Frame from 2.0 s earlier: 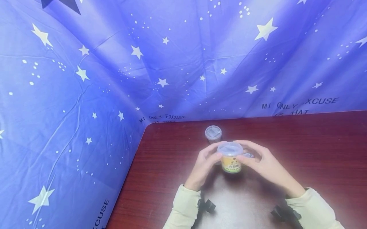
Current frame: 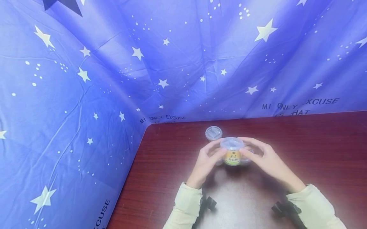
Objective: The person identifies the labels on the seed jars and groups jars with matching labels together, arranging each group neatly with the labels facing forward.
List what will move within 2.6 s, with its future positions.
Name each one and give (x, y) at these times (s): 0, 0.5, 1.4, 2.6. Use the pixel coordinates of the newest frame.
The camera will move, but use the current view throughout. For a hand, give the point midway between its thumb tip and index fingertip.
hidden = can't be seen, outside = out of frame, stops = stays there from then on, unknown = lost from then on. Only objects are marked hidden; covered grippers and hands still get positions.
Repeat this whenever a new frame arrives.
clear plastic seed jar with yellow label: (232, 151) (233, 143) (237, 132) (241, 133)
left hand: (228, 145) (229, 140) (233, 131) (238, 131)
right hand: (243, 145) (244, 139) (247, 130) (249, 131)

